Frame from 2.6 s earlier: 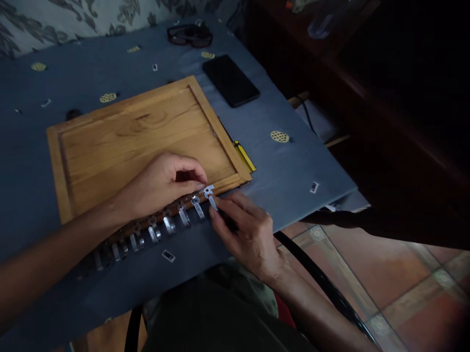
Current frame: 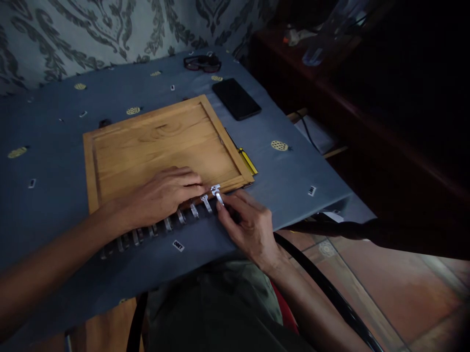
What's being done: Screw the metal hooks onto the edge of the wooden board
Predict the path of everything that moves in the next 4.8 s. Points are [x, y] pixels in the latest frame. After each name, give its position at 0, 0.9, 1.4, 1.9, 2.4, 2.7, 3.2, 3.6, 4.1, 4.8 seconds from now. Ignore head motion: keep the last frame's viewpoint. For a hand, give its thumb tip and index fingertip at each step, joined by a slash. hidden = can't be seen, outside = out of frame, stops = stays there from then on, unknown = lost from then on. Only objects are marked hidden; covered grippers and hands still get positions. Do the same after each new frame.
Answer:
yellow and black screwdriver: [246, 159] [246, 159] [246, 159] [246, 161] [292, 149] [310, 169] [231, 166] [230, 164] [226, 164] [206, 172]
left hand: [200, 196]/[208, 196] [183, 195]/[211, 197] [193, 194]/[212, 197] [196, 193]/[208, 197] unknown
right hand: [218, 202]/[211, 203] [274, 198]/[265, 188] [277, 171]/[271, 165] [252, 168]/[248, 153] [295, 152]/[311, 146] unknown

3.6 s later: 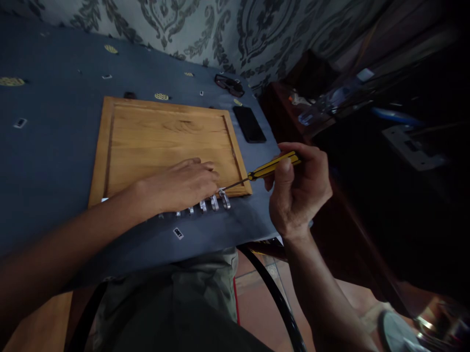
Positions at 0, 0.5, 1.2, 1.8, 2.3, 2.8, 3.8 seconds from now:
yellow and black screwdriver: [266, 170] [264, 169] [258, 170] [255, 169] [253, 172] [252, 173] [252, 176]
right hand: [279, 162]/[272, 147] [273, 161]/[268, 149] [275, 157]/[259, 144] [270, 156]/[259, 145] [268, 160]/[258, 144] [258, 166]/[252, 146] [236, 172]/[264, 169]

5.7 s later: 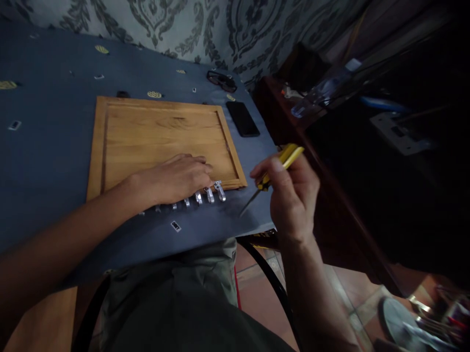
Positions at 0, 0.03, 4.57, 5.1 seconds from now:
yellow and black screwdriver: [272, 174] [267, 178] [245, 163] [245, 164]
right hand: [265, 159]/[254, 175] [260, 162]/[250, 180] [227, 169]/[234, 165] [224, 171]/[235, 167]

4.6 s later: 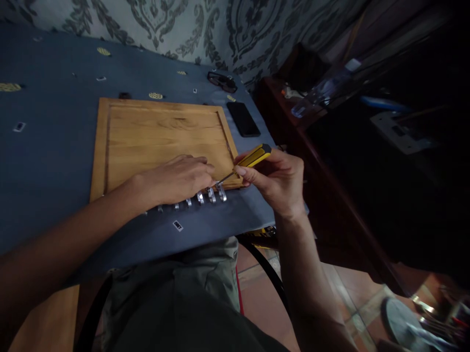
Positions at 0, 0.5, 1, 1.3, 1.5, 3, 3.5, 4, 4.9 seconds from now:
yellow and black screwdriver: [246, 163] [246, 164] [246, 163] [279, 156] [260, 168] [238, 192] [241, 174] [247, 136] [245, 157]
right hand: [228, 169]/[235, 165] [226, 171]/[236, 167] [224, 166]/[241, 166] [264, 150]/[263, 153] [251, 164]/[249, 160] [229, 188]/[224, 183] [226, 193]/[221, 188] [223, 192]/[233, 167] [230, 189]/[229, 173]

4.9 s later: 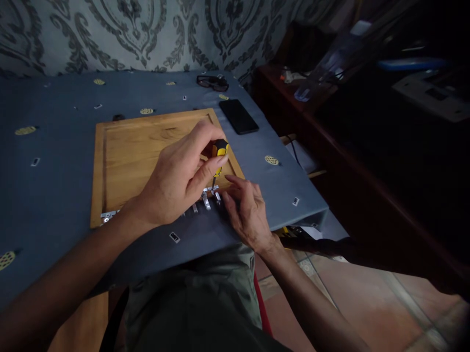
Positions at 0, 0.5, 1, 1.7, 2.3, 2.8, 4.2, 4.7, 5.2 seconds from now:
yellow and black screwdriver: [218, 163] [222, 164] [220, 164] [231, 154] [230, 155] [228, 161] [224, 165] stops
left hand: [222, 155]/[226, 152] [225, 159]/[229, 154] [223, 156]/[237, 144] [239, 151]/[251, 146] [236, 154]/[242, 147] [236, 153]/[253, 147] [236, 154]/[241, 154] [235, 152]/[244, 149] [231, 151]/[240, 140]
right hand: [223, 194]/[220, 178] [223, 194]/[219, 178] [222, 193]/[219, 179] [221, 194]/[218, 179] [207, 205]/[218, 183] [217, 201]/[216, 185] stops

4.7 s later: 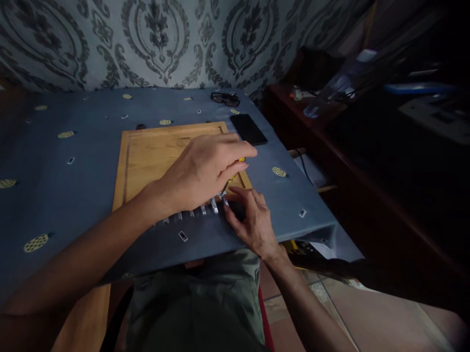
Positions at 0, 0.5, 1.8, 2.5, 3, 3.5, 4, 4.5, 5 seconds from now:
left hand: [244, 161]/[252, 159] [241, 160]/[249, 151] [239, 163]/[260, 156] [240, 162]/[245, 157] [239, 162]/[245, 158] [237, 163]/[241, 156] [242, 161]/[241, 163] [240, 162]/[240, 162] [239, 158]/[239, 159]

